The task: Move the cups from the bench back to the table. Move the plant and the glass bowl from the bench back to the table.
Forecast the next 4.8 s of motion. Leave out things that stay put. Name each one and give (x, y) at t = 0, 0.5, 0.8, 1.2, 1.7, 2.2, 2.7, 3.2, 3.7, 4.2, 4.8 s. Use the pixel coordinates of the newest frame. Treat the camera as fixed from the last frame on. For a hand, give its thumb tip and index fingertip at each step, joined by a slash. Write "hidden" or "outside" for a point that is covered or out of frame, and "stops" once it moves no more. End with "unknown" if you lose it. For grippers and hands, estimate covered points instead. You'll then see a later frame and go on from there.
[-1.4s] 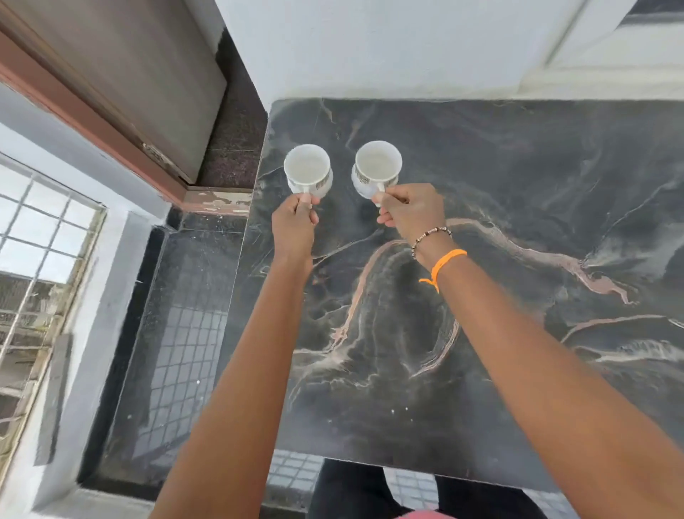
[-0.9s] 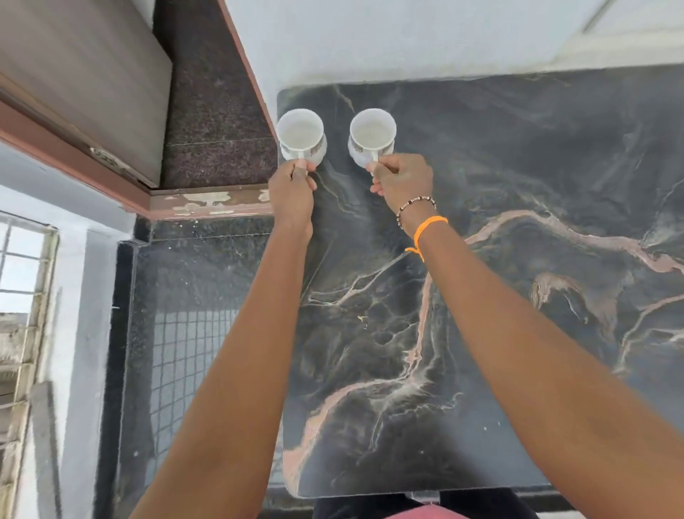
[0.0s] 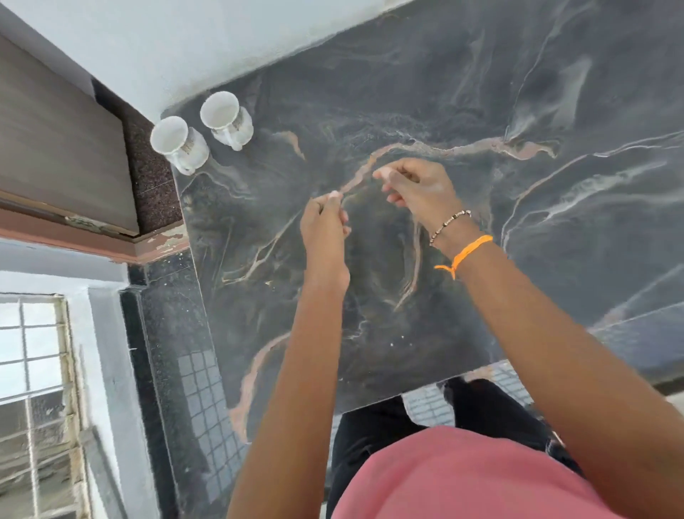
left hand: (338, 197)/(343, 201) outside outside outside outside outside outside outside outside outside (626, 35)/(610, 22)
right hand: (384, 174)/(375, 180) outside outside outside outside outside outside outside outside outside outside

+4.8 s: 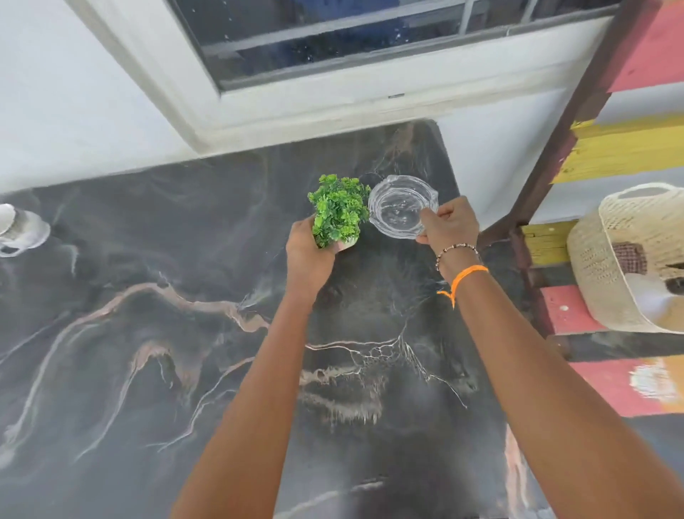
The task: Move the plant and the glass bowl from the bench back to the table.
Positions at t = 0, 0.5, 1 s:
small green potted plant: (339, 211) (332, 155) (328, 154)
clear glass bowl: (402, 207) (376, 170) (377, 170)
left hand: (340, 245)/(335, 228) (327, 184)/(320, 157) (324, 190)/(286, 151)
right hand: (421, 210)/(435, 214) (392, 175)/(399, 179) (396, 178)/(407, 179)

